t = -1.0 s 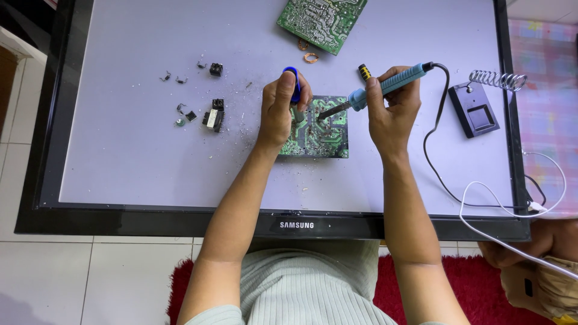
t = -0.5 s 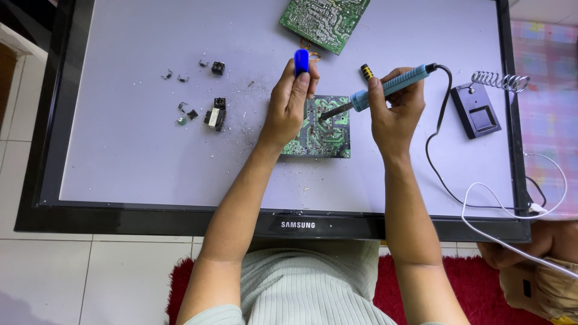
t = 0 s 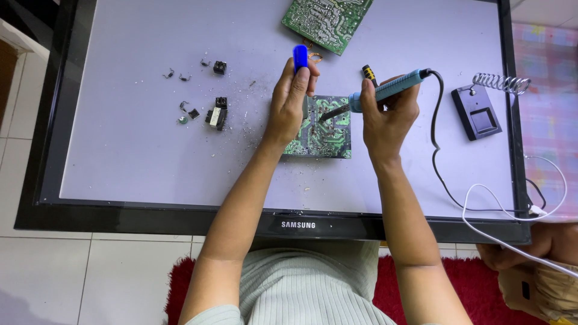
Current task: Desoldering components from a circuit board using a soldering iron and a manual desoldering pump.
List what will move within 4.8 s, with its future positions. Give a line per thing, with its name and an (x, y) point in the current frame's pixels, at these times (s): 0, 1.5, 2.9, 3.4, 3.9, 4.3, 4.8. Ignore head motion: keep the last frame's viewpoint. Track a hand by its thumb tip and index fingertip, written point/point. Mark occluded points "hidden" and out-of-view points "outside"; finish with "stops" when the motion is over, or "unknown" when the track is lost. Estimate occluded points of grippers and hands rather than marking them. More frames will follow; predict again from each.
light blue soldering iron: (374, 95) (371, 96) (375, 92) (372, 95) (382, 95) (383, 95) (392, 88)
blue desoldering pump: (302, 79) (301, 81) (302, 81) (302, 81) (312, 84) (307, 83) (270, 75)
left hand: (305, 72)/(319, 76) (316, 78)/(313, 70) (316, 77)/(312, 72) (318, 78)/(314, 72) (326, 83)/(324, 76) (319, 81)/(321, 78) (264, 65)/(282, 74)
right hand: (367, 81)/(386, 89) (369, 82)/(382, 88) (370, 78)/(385, 79) (364, 84)/(374, 83) (380, 81)/(389, 81) (387, 81)/(395, 79) (394, 76)/(403, 77)

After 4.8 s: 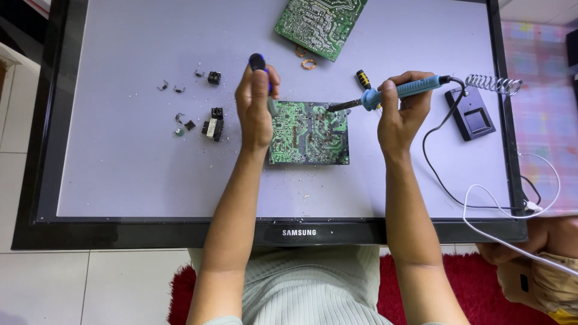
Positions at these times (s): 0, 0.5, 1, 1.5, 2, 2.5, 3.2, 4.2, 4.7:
light blue soldering iron: (387, 94) (383, 97) (376, 92) (372, 87) (378, 92) (393, 97) (396, 102) (391, 104) (391, 103)
blue desoldering pump: (266, 87) (249, 87) (247, 73) (247, 69) (306, 75) (320, 81) (258, 76) (247, 84) (245, 77)
left hand: (259, 77)/(277, 84) (237, 65)/(259, 91) (247, 65)/(261, 68) (261, 58)/(252, 47) (321, 69)/(313, 60) (336, 76)/(328, 69) (270, 64)/(267, 60) (245, 67)/(260, 82) (246, 67)/(257, 69)
right hand: (389, 82)/(398, 83) (385, 83)/(394, 84) (371, 79)/(381, 84) (364, 73)/(378, 79) (375, 82)/(384, 84) (390, 87)/(400, 88) (397, 96)/(404, 93) (392, 93)/(402, 95) (392, 91)/(401, 95)

